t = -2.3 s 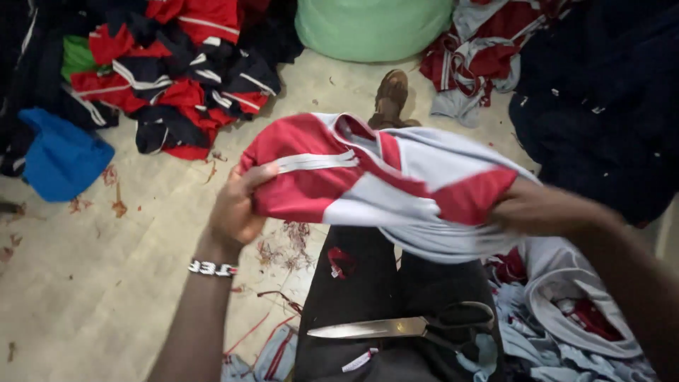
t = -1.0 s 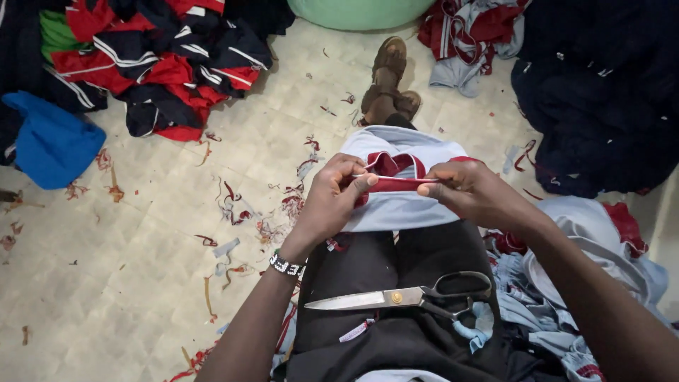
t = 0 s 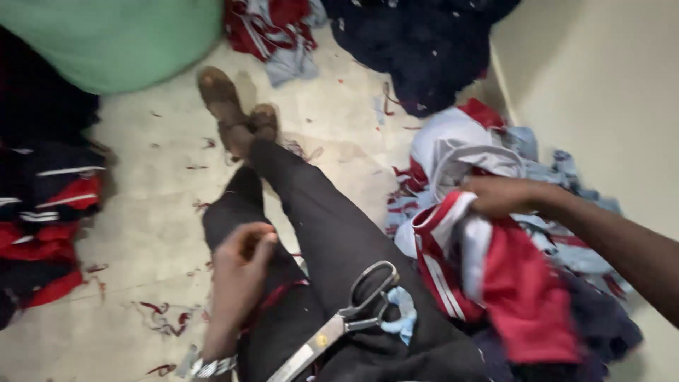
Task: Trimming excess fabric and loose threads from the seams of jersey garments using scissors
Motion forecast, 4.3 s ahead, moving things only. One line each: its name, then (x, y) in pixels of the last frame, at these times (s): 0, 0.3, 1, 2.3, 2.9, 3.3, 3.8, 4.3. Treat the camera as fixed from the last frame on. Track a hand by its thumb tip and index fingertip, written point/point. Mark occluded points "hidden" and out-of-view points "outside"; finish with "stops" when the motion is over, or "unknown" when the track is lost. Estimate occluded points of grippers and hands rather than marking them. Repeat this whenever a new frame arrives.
light grey jersey with red sleeves: (469, 157) (469, 157) (456, 169) (273, 55) (234, 185) (232, 169) (237, 224) (227, 233)
large tailor scissors: (327, 335) (327, 335) (327, 335) (327, 335) (327, 335) (327, 335) (327, 335) (311, 319)
left hand: (269, 240)/(269, 231) (251, 227)/(251, 219) (249, 235)/(249, 228) (150, 148)/(159, 145) (180, 180)/(183, 177) (113, 248)/(79, 229) (162, 314)/(150, 293) (219, 293)/(215, 283)
right hand: (468, 203)/(459, 206) (413, 20)/(400, 16) (481, 196)/(488, 186) outside (228, 164)/(223, 163) (308, 104)/(304, 91) (328, 227)/(317, 206) (394, 298)/(358, 291)

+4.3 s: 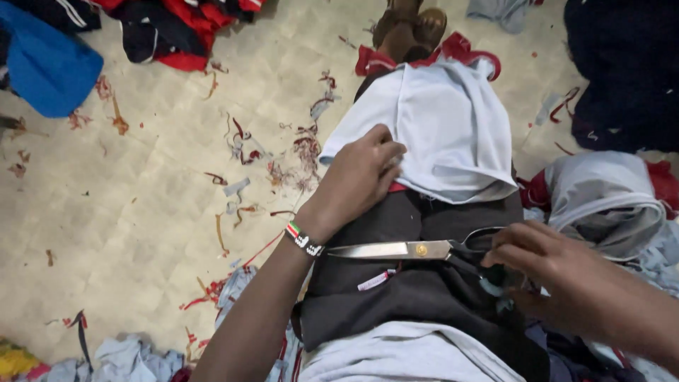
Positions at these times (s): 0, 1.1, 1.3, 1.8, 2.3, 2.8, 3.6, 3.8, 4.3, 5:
light grey jersey with red sleeves: (435, 127) (434, 132) (436, 133) (432, 130) (429, 137) (421, 126) (381, 124) (394, 127) (429, 114) (422, 104)
large tailor scissors: (424, 250) (501, 251) (492, 243) (442, 214) (465, 193) (412, 119) (447, 38) (431, 122) (512, 52) (605, 20)
left hand: (396, 170)/(397, 160) (384, 166)/(386, 161) (381, 167)/(382, 163) (381, 176)/(383, 166) (311, 170)/(312, 166) (337, 166)/(340, 158) (296, 102)/(297, 103) (319, 156)/(309, 129) (374, 114)/(362, 102) (488, 152)/(484, 93)
right hand: (521, 296)/(489, 264) (549, 316)/(536, 281) (535, 287)/(528, 293) (500, 249)/(481, 256) (483, 277)/(488, 242) (417, 173)/(429, 159) (444, 120)/(463, 102) (423, 184)/(446, 172) (523, 115)/(532, 107) (523, 115)/(559, 95)

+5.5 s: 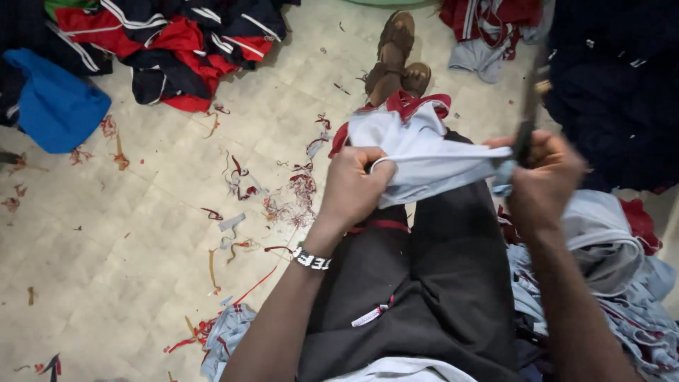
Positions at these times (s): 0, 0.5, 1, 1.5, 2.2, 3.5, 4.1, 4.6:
light grey jersey with red sleeves: (414, 151) (577, 167) (391, 195) (415, 201) (423, 200) (409, 199) (402, 208) (428, 194)
large tailor scissors: (536, 90) (470, 107) (411, 121) (416, 234) (410, 245) (408, 261) (415, 153) (434, 81)
left hand: (387, 165)/(392, 170) (482, 162)/(519, 143) (337, 203)/(329, 184) (337, 199)/(348, 193) (338, 198)/(342, 191) (320, 214)/(331, 200) (280, 217)/(262, 189) (354, 215)/(339, 221)
right hand: (496, 151)/(514, 138) (569, 169)/(561, 154) (420, 189)/(430, 173) (452, 269)/(448, 289) (451, 267)/(451, 299) (463, 277)/(461, 312) (432, 219)/(454, 200) (465, 125)/(467, 122)

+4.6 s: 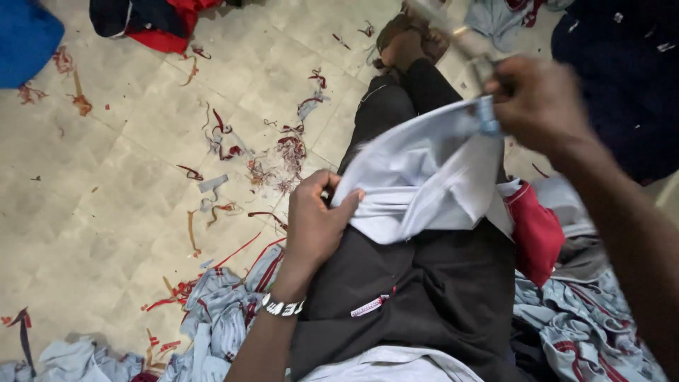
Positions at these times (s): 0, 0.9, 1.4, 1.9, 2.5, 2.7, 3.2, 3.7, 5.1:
light grey jersey with red sleeves: (440, 178) (456, 180) (451, 185) (445, 190) (446, 188) (447, 189) (441, 186) stops
large tailor scissors: (467, 42) (438, 183) (438, 193) (430, 196) (426, 193) (427, 200) (420, 229) (388, 193) (416, 216)
left hand: (358, 198)/(341, 203) (383, 157)/(385, 136) (304, 161)/(309, 147) (342, 151)/(345, 146) (365, 154)/(371, 132) (364, 154)/(363, 146) (352, 149)/(354, 146) (349, 155)/(354, 153) (348, 156)/(353, 137)
right hand: (493, 101)/(496, 97) (446, 242)/(446, 241) (445, 246)/(445, 245) (438, 250)/(436, 250) (434, 260)/(434, 250) (437, 248)/(441, 257) (463, 285)/(451, 283) (417, 234)/(417, 251) (451, 260)/(450, 282)

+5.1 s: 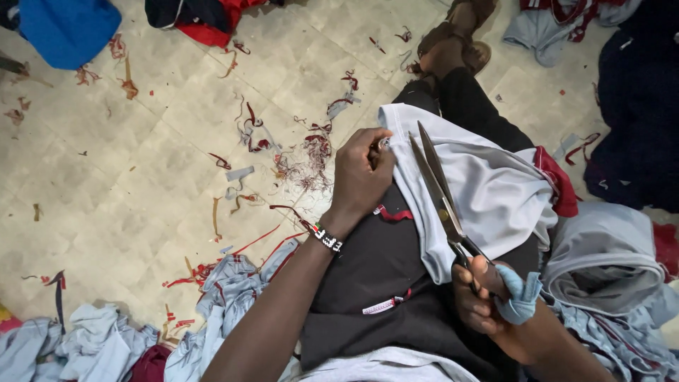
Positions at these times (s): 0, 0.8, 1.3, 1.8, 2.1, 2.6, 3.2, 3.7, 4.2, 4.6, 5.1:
light grey jersey with red sleeves: (477, 186) (479, 188) (475, 184) (473, 182) (479, 177) (479, 177) (472, 215) (658, 166) (611, 104) (494, 149) (460, 144)
large tailor scissors: (448, 218) (444, 227) (433, 221) (425, 210) (435, 200) (401, 110) (510, 68) (620, 122) outside (514, 162) (504, 175)
left hand: (386, 153)/(393, 135) (389, 148)/(394, 144) (385, 142)/(388, 140) (382, 142)/(387, 141) (358, 139)/(357, 134) (283, 170)/(236, 145) (467, 127)/(457, 129) (475, 141)/(483, 135) outside (447, 203)/(440, 186) (480, 221)/(461, 198)
right hand: (481, 264)/(478, 287) (481, 269)/(476, 297) (471, 262)/(458, 286) (461, 254)/(458, 272) (446, 255)/(443, 268) (396, 177)/(425, 165) (458, 151)/(487, 142) unknown

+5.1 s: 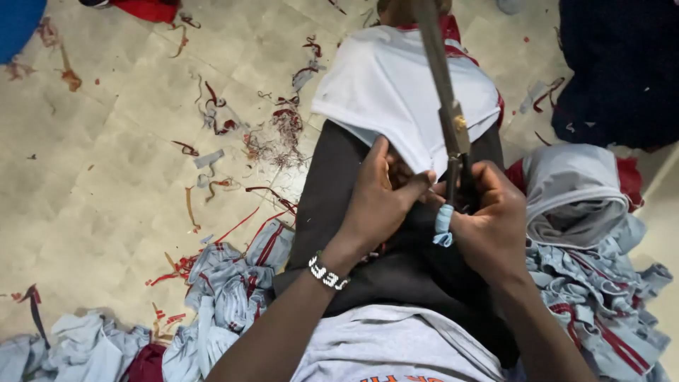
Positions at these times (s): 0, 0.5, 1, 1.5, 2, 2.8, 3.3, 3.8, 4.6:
light grey jersey with red sleeves: (403, 95) (406, 90) (407, 84) (402, 83) (398, 82) (395, 82) (402, 84) (403, 85) (408, 88)
large tailor scissors: (454, 125) (489, 206) (475, 200) (478, 198) (475, 194) (467, 189) (462, 182) (463, 185) (455, 175)
left hand: (433, 176)/(414, 155) (414, 173)/(415, 146) (418, 179)/(414, 145) (421, 180)/(416, 142) (413, 164)/(413, 144) (416, 177)/(409, 134) (418, 178)/(405, 122) (411, 162)/(406, 134) (418, 178)/(404, 119)
right hand: (419, 198)/(448, 188) (482, 282)/(515, 262) (469, 281)/(511, 260) (478, 273)/(514, 259) (477, 267)/(505, 253) (468, 262)/(493, 251) (465, 254)/(491, 244) (459, 261)/(497, 244) (458, 249)/(486, 236)

